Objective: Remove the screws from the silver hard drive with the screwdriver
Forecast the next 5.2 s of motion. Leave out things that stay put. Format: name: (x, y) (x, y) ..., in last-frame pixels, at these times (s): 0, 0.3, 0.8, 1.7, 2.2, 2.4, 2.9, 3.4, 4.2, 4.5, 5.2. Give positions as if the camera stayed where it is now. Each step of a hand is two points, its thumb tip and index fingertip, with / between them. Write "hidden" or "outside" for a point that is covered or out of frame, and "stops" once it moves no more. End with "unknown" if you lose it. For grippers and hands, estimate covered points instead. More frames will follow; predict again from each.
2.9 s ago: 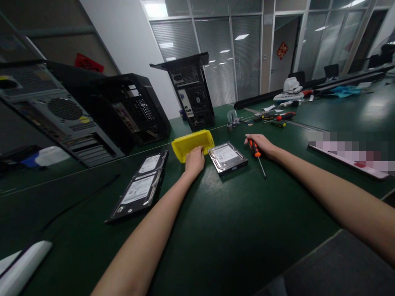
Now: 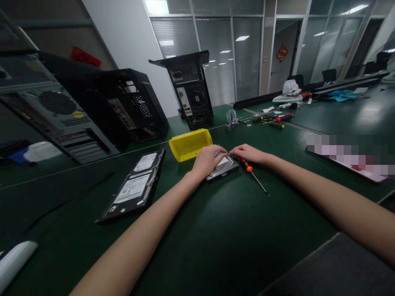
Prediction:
right hand: (231, 153)/(229, 158) (237, 151)/(234, 155) (235, 158)/(233, 158) (232, 160)/(228, 159) (236, 157)/(230, 155) (235, 155)/(230, 153) (229, 156)/(223, 152) (229, 156)/(224, 153) stops

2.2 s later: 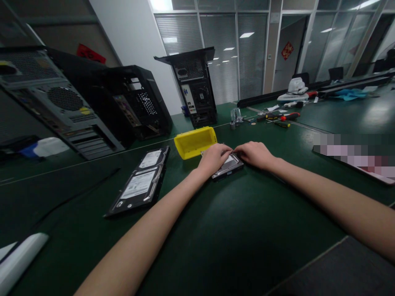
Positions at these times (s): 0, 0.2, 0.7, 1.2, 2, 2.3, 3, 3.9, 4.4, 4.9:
right hand: (241, 155)/(235, 153) (241, 153)/(235, 151) (234, 154)/(228, 150) (234, 154)/(229, 151) (232, 154)/(228, 154) (231, 155)/(231, 154) (232, 154)/(229, 154) (233, 151)/(229, 151) (233, 154)/(228, 155) (233, 156)/(229, 156)

